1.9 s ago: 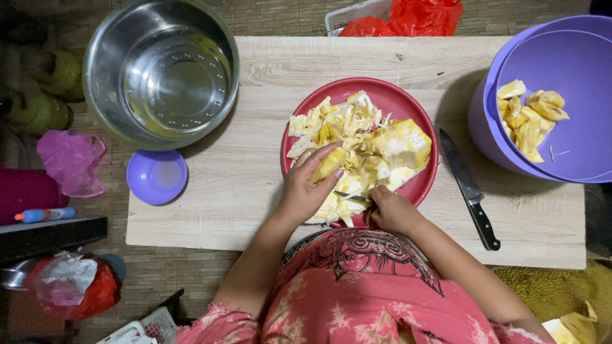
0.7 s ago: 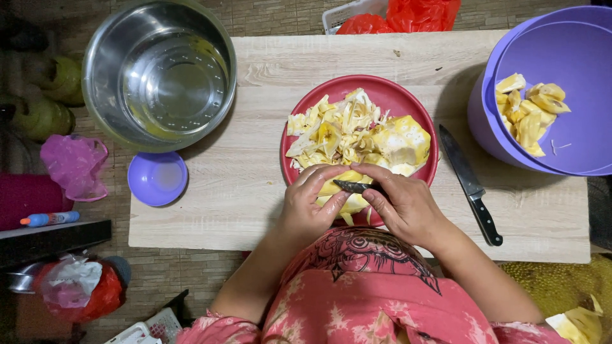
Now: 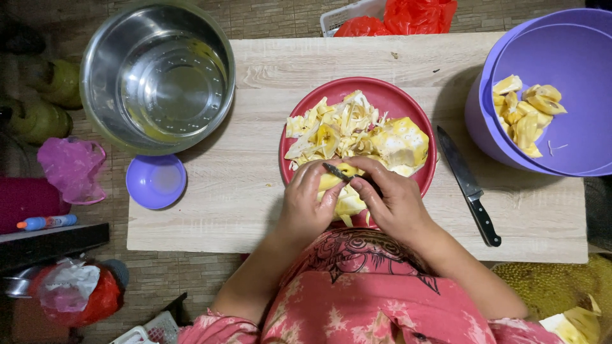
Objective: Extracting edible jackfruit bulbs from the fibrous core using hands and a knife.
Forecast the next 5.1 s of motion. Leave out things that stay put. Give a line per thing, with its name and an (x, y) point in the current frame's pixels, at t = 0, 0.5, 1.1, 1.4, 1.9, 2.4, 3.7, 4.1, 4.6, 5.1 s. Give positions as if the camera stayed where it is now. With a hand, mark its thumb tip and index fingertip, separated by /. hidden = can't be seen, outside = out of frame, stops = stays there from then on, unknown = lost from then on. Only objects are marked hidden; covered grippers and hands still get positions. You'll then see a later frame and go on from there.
small black paring knife: (342, 176) (338, 167) (337, 191) (366, 199) stops
slender yellow jackfruit bulb: (336, 177) (335, 177) (307, 169) (345, 166) (527, 114) (526, 127) stops
plump yellow jackfruit bulb: hidden hidden hidden hidden hidden (378, 173) (375, 176) (372, 179) (369, 183) hidden
left hand: (337, 183)/(335, 167) (341, 186)/(333, 172) (318, 177)/(305, 158) (347, 181)/(343, 149) (366, 162)/(385, 155) (376, 166)/(385, 162) (362, 161)/(371, 160) (362, 191)/(371, 169) (365, 196)/(370, 173) (384, 184)/(375, 179)
right hand: (348, 177)/(343, 158) (354, 174)/(347, 160) (337, 190)/(342, 174) (356, 194)/(360, 174) (514, 114)/(575, 99) (370, 173)/(384, 165) (366, 190)/(378, 169) (370, 195)/(374, 174) (373, 194)/(379, 170) (369, 194)/(379, 167)

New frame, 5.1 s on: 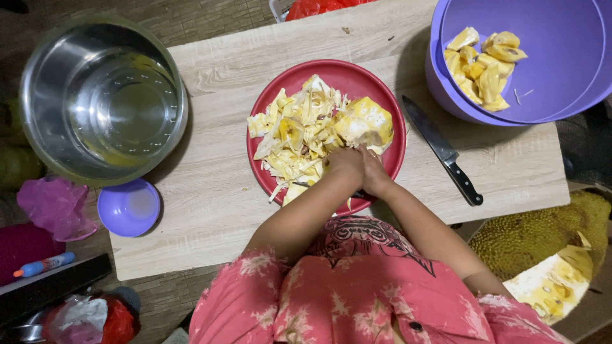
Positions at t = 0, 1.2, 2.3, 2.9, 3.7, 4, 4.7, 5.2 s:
plump yellow jackfruit bulb: hidden (295, 178) (318, 168) (313, 168) (253, 136) (193, 135) hidden hidden
pale strip of jackfruit fibre: hidden hidden hidden hidden (311, 158) (327, 152) (326, 151) (313, 158)
left hand: (362, 168)/(353, 163) (293, 188)/(285, 164) (325, 185)/(310, 149) (324, 185)/(307, 152) (228, 136)/(247, 118) (174, 140)/(187, 121) (304, 161)/(309, 154) (310, 158)/(309, 155)
right hand: (349, 180)/(354, 152) (334, 169)/(338, 160) (331, 169)/(318, 149) (331, 165)/(316, 151) (329, 155)/(324, 148) (341, 146)/(332, 133) (336, 144)/(338, 128) (315, 176)/(320, 156)

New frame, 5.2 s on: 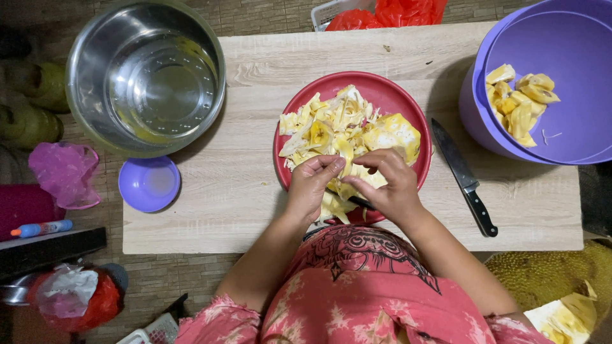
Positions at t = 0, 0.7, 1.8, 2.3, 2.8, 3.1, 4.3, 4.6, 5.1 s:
plump yellow jackfruit bulb: hidden hidden hidden hidden (355, 179) (355, 179) (355, 179) (357, 177) (341, 164)
pale strip of jackfruit fibre: (345, 161) (354, 173) (367, 166) (368, 175) (404, 164) (425, 188) hidden hidden hidden
left hand: (343, 160)/(341, 157) (343, 161)/(342, 160) (356, 166)/(356, 165) (360, 175)/(357, 177) (309, 165)/(310, 144) (327, 158)/(324, 153) (327, 171)/(331, 159) (352, 197)/(346, 177) (333, 169)/(335, 162)
right hand: (345, 177)/(354, 159) (367, 163)/(367, 158) (378, 167)/(378, 158) (371, 172)/(366, 166) (416, 165)/(409, 161) (444, 191)/(432, 193) (376, 195)/(378, 190) (371, 189)/(373, 185) (374, 176)/(375, 166)

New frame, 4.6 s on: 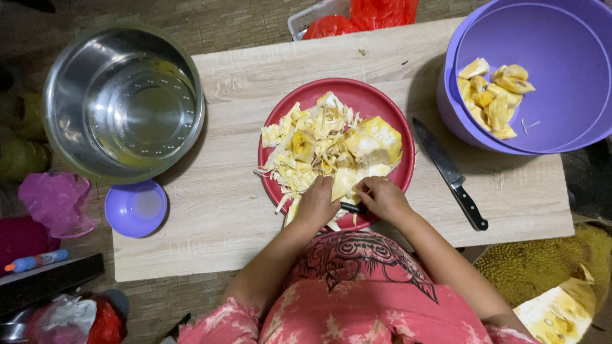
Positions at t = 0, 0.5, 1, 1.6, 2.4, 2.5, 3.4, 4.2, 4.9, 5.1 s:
small black paring knife: (349, 206) (349, 206) (349, 206) (349, 206) (349, 206) (349, 206) (349, 206) (363, 155) (332, 187) (332, 184)
plump yellow jackfruit bulb: (342, 183) (324, 173) (329, 162) (327, 163) (323, 168) (322, 169) (303, 159) (300, 175) (305, 179) (306, 181)
left hand: (340, 203)/(332, 184) (317, 178)/(319, 170) (334, 179)/(320, 154) (308, 172)/(325, 155) (329, 177)/(326, 157) (323, 177)/(322, 155) (310, 171)/(301, 146) (328, 182)/(303, 154) (327, 186)/(303, 154) (329, 188)/(307, 153)
right hand: (358, 194)/(359, 189) (358, 181)/(359, 171) (340, 161)/(348, 156) (343, 168)/(350, 158) (346, 160)/(346, 161) (348, 158)/(348, 159) (329, 183)/(334, 176) (363, 169)/(359, 150) (353, 189)/(333, 160) (346, 190)/(330, 159)

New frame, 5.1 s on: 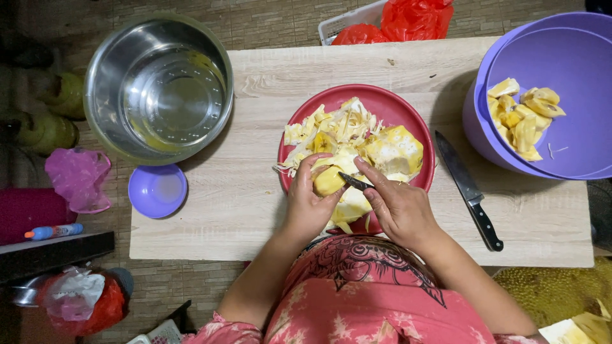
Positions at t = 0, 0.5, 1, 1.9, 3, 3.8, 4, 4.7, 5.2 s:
plump yellow jackfruit bulb: (330, 179) (338, 186) (333, 185) (335, 184) (321, 182) (292, 169) (292, 168) (318, 162) (316, 161)
left hand: (349, 189)/(331, 153) (352, 196)/(338, 165) (350, 194)/(333, 165) (348, 196)/(333, 163) (331, 204)/(327, 161) (294, 182)/(294, 152) (265, 157)/(307, 151) (320, 166)/(316, 151) (299, 155)/(320, 137)
right hand: (368, 193)/(355, 161) (363, 190)/(359, 164) (367, 185)/(361, 166) (367, 181)/(353, 167) (356, 176)/(347, 167) (361, 160)/(369, 152) (346, 183)/(350, 164) (333, 171)/(337, 162) (343, 173)/(347, 173)

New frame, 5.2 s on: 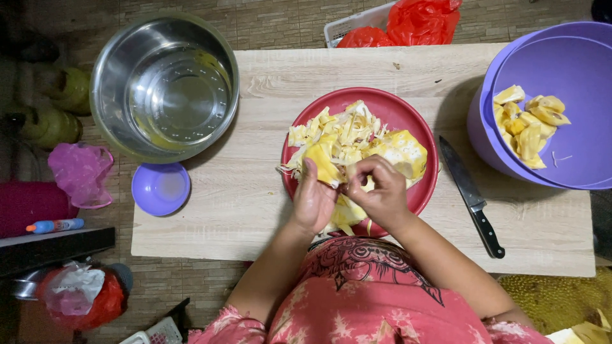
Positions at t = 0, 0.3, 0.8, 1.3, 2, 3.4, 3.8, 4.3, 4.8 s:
plump yellow jackfruit bulb: (322, 162) (300, 155) (316, 161) (284, 159) (355, 186) (295, 158) (339, 181) (282, 156) (393, 174)
left hand: (306, 156)/(327, 138) (273, 150)/(304, 137) (294, 153)/(330, 138) (273, 148)/(305, 143) (346, 166)/(371, 191) (277, 141)/(312, 148) (345, 169)/(358, 175) (287, 143)/(290, 149) (383, 218)/(378, 167)
right hand: (349, 175)/(353, 175) (373, 156)/(377, 153) (327, 182)/(331, 166) (343, 197)/(342, 191) (367, 185)/(361, 159) (365, 170)/(369, 159) (353, 170)/(356, 160) (353, 180)/(358, 161) (395, 174)/(399, 166)

